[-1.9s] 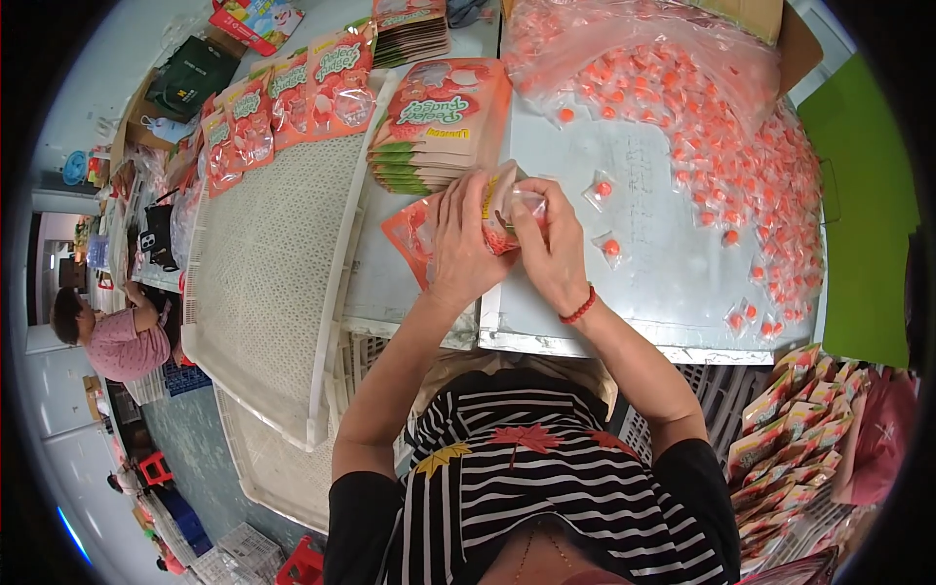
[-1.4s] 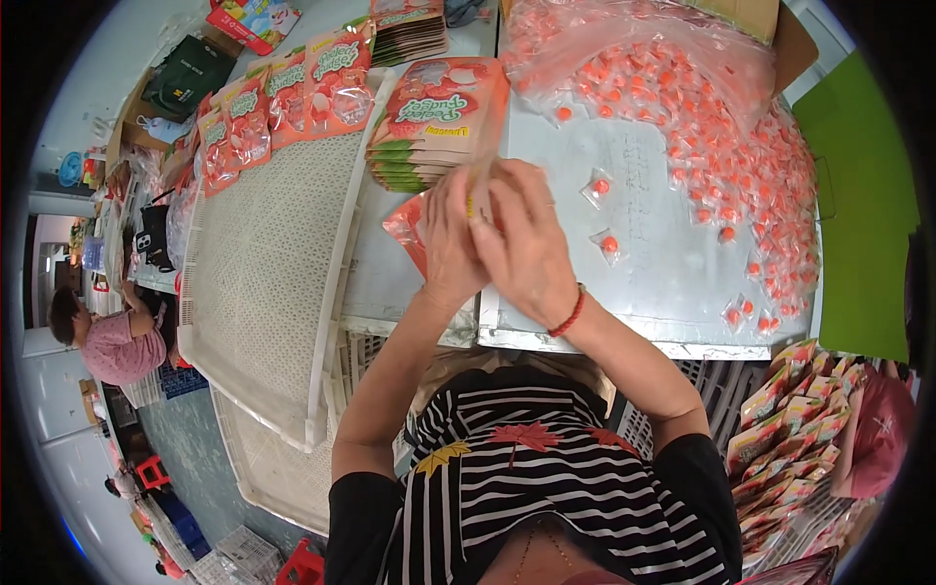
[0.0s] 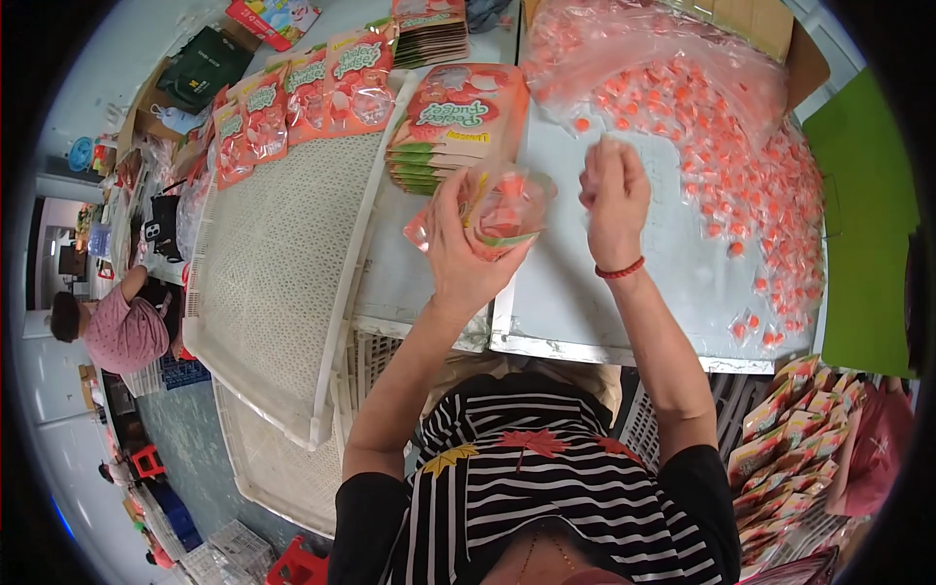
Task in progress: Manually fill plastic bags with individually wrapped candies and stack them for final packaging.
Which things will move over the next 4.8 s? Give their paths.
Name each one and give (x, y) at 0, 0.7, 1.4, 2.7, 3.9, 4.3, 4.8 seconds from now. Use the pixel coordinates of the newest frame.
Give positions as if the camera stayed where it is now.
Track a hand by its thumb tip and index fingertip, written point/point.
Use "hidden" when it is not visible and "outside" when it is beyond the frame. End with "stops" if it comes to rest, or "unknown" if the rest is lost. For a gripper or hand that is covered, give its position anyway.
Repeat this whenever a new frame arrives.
red printed candy pouch: (486, 212) (464, 226) (510, 223) (522, 271) (528, 276) (524, 288) (494, 270)
left hand: (521, 236)/(462, 172) (532, 232)/(478, 173) (486, 161)/(496, 185) (516, 211)/(524, 212) (522, 207)/(524, 211) (526, 213)/(527, 214) (497, 221)/(503, 219)
right hand: (589, 153)/(582, 161) (531, 192)/(535, 183) (543, 216)/(560, 183) (573, 277)/(574, 252) (563, 245)/(573, 236) (558, 248)/(575, 230) (573, 255)/(566, 242)

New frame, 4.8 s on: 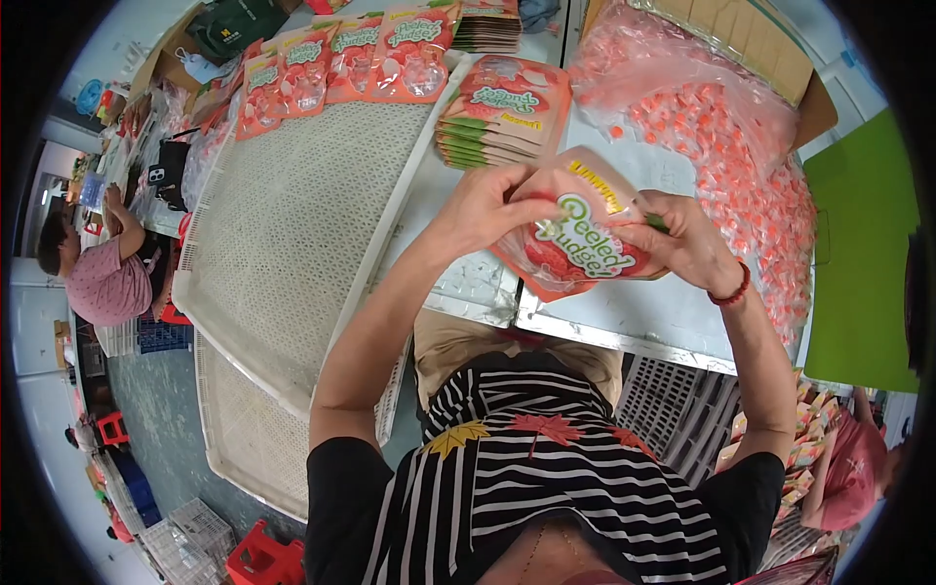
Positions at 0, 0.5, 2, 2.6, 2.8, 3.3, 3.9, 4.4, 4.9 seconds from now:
red printed candy pouch: (576, 230) (547, 225) (520, 123) (332, 70) (302, 67) (337, 60) (344, 72) stops
left hand: (554, 197)/(555, 198) (503, 181)/(504, 204) (519, 216)/(500, 215) (361, 119)/(320, 112) (340, 98)/(295, 103) (367, 77)/(320, 81) (487, 136)/(494, 113) (487, 129)/(480, 123) (493, 122)/(476, 113)
right hand: (620, 237)/(611, 226) (626, 194)/(615, 191) (567, 89)/(545, 90) (463, 70)/(441, 75) (580, 150)/(561, 150) (605, 224)/(594, 220) (611, 267)/(603, 262) (594, 275)/(586, 272) (580, 275)/(573, 273)

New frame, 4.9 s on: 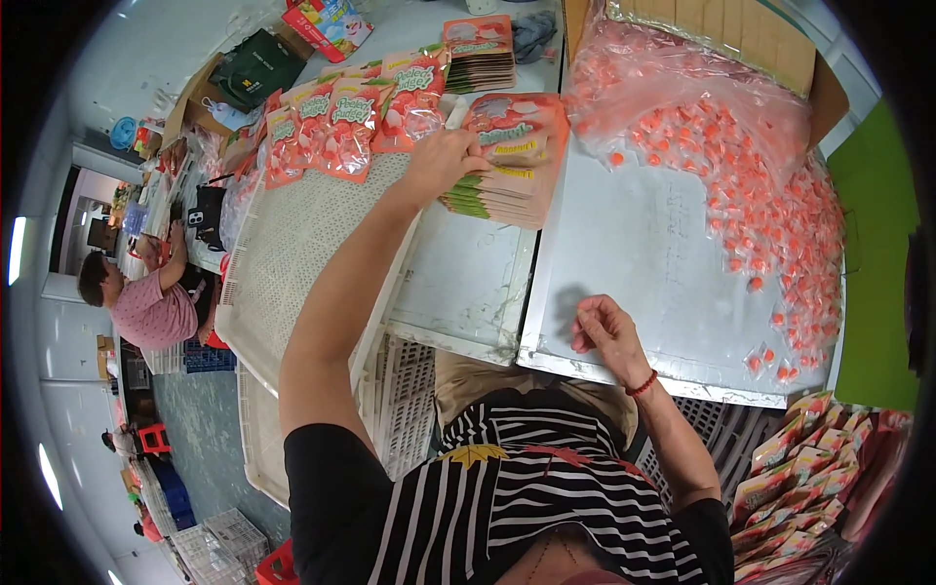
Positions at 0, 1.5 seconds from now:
red printed candy pouch: (507, 133) (538, 167)
left hand: (487, 166)/(471, 158) (558, 215)/(565, 193)
right hand: (581, 311)/(576, 308) (575, 211)/(574, 217)

